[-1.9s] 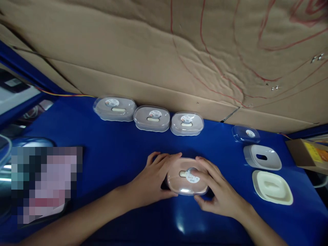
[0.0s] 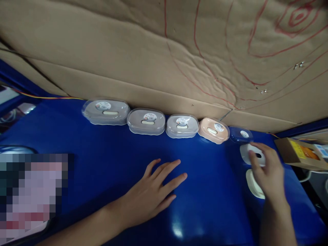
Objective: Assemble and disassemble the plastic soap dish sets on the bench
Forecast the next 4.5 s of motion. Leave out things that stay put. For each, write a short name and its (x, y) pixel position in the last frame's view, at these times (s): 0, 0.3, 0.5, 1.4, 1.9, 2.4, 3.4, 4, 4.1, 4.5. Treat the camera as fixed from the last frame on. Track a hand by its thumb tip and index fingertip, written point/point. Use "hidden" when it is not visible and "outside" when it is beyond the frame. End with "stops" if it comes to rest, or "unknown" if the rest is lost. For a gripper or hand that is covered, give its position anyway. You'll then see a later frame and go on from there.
clear lid with sticker: (241, 135) (241, 135) (241, 135) (241, 135) (241, 135) (241, 135) (241, 135) (240, 167) (239, 163) (198, 186)
gray slotted soap tray: (252, 154) (252, 154) (252, 154) (224, 155) (215, 169) (186, 184) (183, 185) (181, 186) (181, 187) (184, 185)
cream soap dish base: (254, 184) (255, 185) (225, 174) (203, 179) (181, 187) (168, 180) hidden hidden hidden hidden
left hand: (172, 191)/(186, 176) (172, 190)/(185, 176) (172, 189)/(184, 177) (178, 211)/(190, 196) (177, 203)/(185, 175) (177, 200)/(181, 166) (173, 204)/(184, 169) (172, 202)/(183, 171) (172, 202)/(183, 170) (177, 205)/(181, 165)
right hand: (252, 153)/(252, 147) (248, 166)/(249, 170) (246, 172)/(237, 167) (224, 172)/(223, 155) (220, 181)/(220, 155) (191, 205)/(184, 184) (217, 187)/(208, 165) (239, 159)/(243, 143) (238, 159)/(240, 144) (203, 198)/(197, 173)

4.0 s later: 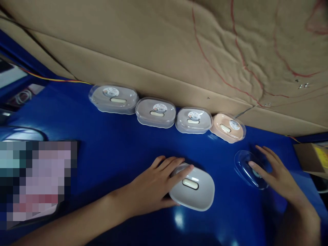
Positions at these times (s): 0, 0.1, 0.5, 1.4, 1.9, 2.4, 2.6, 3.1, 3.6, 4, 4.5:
clear lid with sticker: (251, 169) (252, 165) (207, 186) (195, 194) (194, 193) (193, 197) (193, 195) (193, 198) (193, 199) stops
gray slotted soap tray: (192, 187) (191, 187) (195, 187) (193, 196) (192, 195) (192, 198) (192, 197) (191, 200) (191, 201) (190, 201) (190, 204)
left hand: (179, 199)/(192, 169) (179, 199)/(193, 168) (183, 202)/(191, 162) (191, 212)/(194, 170) (190, 215)/(193, 172) (191, 217)/(193, 173) (191, 215)/(193, 173) (191, 222)/(193, 174) (190, 224)/(194, 176) (189, 223)/(192, 178) (187, 215)/(192, 177)
right hand: (252, 161)/(258, 145) (251, 162)/(255, 146) (211, 199)/(207, 173) (191, 208)/(182, 185) (192, 210)/(182, 189) (191, 215)/(180, 192) (189, 217)/(179, 194) (189, 217)/(180, 190) (188, 215)/(177, 195) (188, 216)/(177, 196) (191, 213)/(184, 191)

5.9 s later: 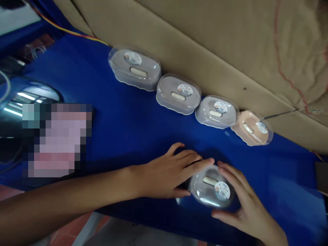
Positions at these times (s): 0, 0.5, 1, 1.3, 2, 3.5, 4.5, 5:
clear lid with sticker: (134, 65) (134, 65) (134, 65) (138, 68) (174, 88) (164, 101) (167, 86) (167, 86)
gray slotted soap tray: (136, 72) (136, 72) (136, 72) (137, 74) (173, 93) (200, 169) (203, 174) (206, 173)
cream soap dish base: hidden hidden hidden hidden hidden hidden (207, 196) (187, 185)
clear lid with sticker: (213, 186) (251, 168) (280, 154) (280, 145) (308, 156) stops
gray slotted soap tray: (211, 187) (248, 169) (276, 156) (275, 146) (302, 157) stops
left hand: (191, 193)/(213, 162) (180, 137)/(194, 123) (159, 106)/(154, 79) (161, 102)/(152, 75) (184, 114)/(186, 95) (152, 112)/(165, 92) (195, 202)/(221, 164) (193, 189)/(212, 162)

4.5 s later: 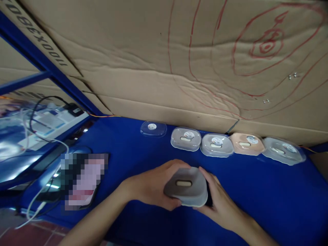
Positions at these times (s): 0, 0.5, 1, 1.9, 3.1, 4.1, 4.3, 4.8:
gray slotted soap tray: (186, 186) (184, 183) (150, 146) (146, 146) stops
cream soap dish base: (191, 205) (177, 203) (165, 203) (150, 172) (132, 170) stops
clear lid with sticker: (186, 137) (186, 137) (186, 137) (186, 137) (179, 138) (178, 133) stops
gray slotted soap tray: (186, 140) (186, 140) (186, 140) (186, 140) (200, 212) (194, 199) (195, 198) (196, 165)
cream soap dish base: hidden hidden hidden hidden hidden (191, 218) (193, 218) (193, 196)
left hand: (175, 207)/(190, 170) (174, 197)/(185, 171) (141, 156)/(151, 144) (133, 187)/(147, 176) (196, 220)/(196, 218) (190, 232)/(189, 178) (188, 231)/(189, 180) (188, 214)/(192, 209)
right hand: (195, 205)/(199, 168) (195, 202)/(200, 169) (194, 203)/(184, 185) (194, 197)/(185, 181) (176, 148)/(175, 132) (199, 221)/(191, 183) (199, 216)/(192, 181) (198, 176)/(195, 160)

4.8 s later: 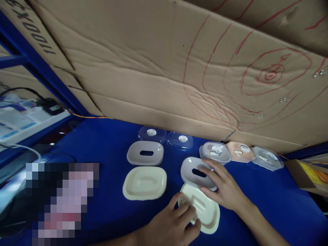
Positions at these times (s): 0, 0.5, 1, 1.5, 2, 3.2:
gray slotted soap tray: (199, 174) (178, 160) stops
cream soap dish base: (201, 208) (187, 192) (185, 189) (178, 192) stops
clear lid with sticker: (215, 152) (215, 152) (217, 174) (223, 230) (209, 154) (206, 147)
gray slotted soap tray: (215, 154) (215, 154) (216, 177) (223, 237) (222, 244) outside
left hand: (195, 227)/(198, 221) (188, 212)/(190, 204) (193, 221)/(198, 209) outside/(216, 237) outside/(202, 229) outside/(214, 222)
right hand: (202, 186)/(199, 169) (191, 165)/(186, 149) (217, 187)/(216, 165) outside/(227, 212) (207, 163)/(207, 149) outside

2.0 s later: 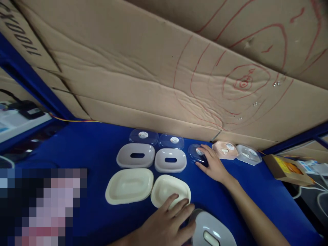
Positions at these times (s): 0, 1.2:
clear lid with sticker: (199, 154) (195, 146)
gray slotted soap tray: (212, 234) (202, 241)
left hand: (193, 239)/(193, 223) outside/(204, 214)
right hand: (197, 162)/(197, 149) outside/(202, 241)

